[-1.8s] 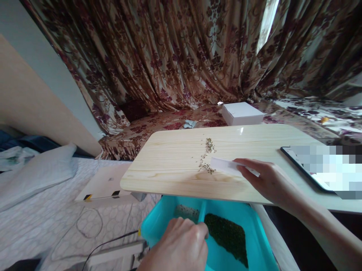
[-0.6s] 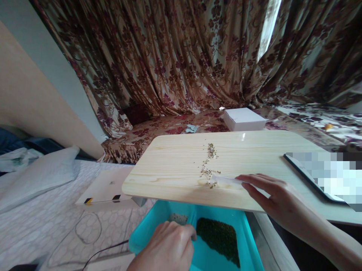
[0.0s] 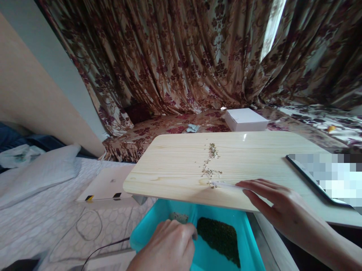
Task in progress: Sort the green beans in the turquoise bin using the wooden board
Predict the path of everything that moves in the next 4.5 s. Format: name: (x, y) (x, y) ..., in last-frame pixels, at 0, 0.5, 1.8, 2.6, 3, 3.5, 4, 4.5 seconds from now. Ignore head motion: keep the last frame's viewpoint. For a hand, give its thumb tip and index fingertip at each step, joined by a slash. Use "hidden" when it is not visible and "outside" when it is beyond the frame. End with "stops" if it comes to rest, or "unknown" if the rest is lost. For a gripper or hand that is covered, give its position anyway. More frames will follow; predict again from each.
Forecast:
white scraper card: (231, 187) (229, 189) (232, 192) (234, 191) (237, 190) stops
right hand: (246, 188)/(234, 187) (245, 190)/(231, 189) (250, 194)/(236, 194) (247, 191)/(235, 188) (247, 188)/(236, 185) (245, 184)/(234, 183) (250, 187)/(238, 186) (244, 184)/(233, 183)

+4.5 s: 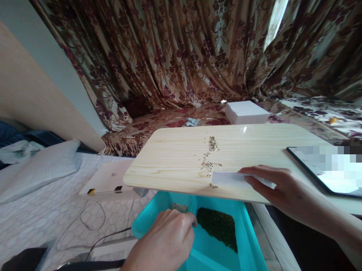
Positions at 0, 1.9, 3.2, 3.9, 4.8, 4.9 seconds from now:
white scraper card: (238, 180) (267, 225) (245, 175) (241, 176) (247, 182) (245, 182)
turquoise divided bin: (198, 233) (213, 231) (203, 229) (202, 228) (203, 233) (203, 234)
left hand: (188, 222)/(195, 232) (224, 251)/(224, 246) (198, 247)/(207, 241) (195, 246)/(206, 239) stops
right hand: (245, 175)/(233, 174) (276, 232)/(264, 218) (254, 174)/(247, 172) (249, 174)/(241, 173) (255, 181)/(248, 178) (254, 180)/(247, 178)

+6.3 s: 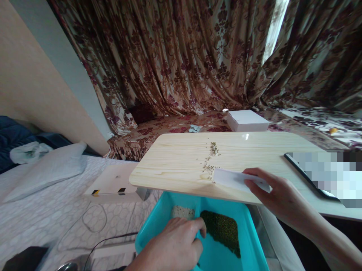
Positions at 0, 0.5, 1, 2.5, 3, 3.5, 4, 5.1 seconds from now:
white scraper card: (238, 180) (239, 181) (237, 182) (239, 185) (238, 186) (239, 182) (235, 196) (235, 185)
turquoise divided bin: (201, 234) (202, 236) (200, 237) (200, 237) (200, 237) (200, 237) (197, 238) (222, 242)
left hand: (195, 243)/(205, 238) (196, 242)/(205, 237) (194, 243)/(204, 238) (193, 241)/(204, 237) (193, 242)/(203, 238) (193, 241)/(202, 238) (191, 242)/(201, 237) (220, 251)/(227, 255)
right hand: (246, 179)/(239, 177) (247, 179)/(240, 177) (246, 179)/(240, 178) (247, 182)/(240, 180) (246, 183)/(241, 182) (247, 182)/(244, 181) (242, 193)/(239, 192) (242, 184)/(233, 184)

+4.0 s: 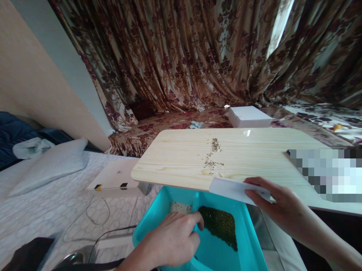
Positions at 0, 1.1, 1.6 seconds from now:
white scraper card: (238, 190) (238, 180) (234, 173)
turquoise divided bin: (199, 230) (224, 234) (212, 232)
left hand: (193, 234)/(203, 229) (221, 243)/(228, 247) (207, 240)/(216, 243)
right hand: (245, 187)/(241, 187) (245, 179)/(236, 179) (242, 174)/(232, 174)

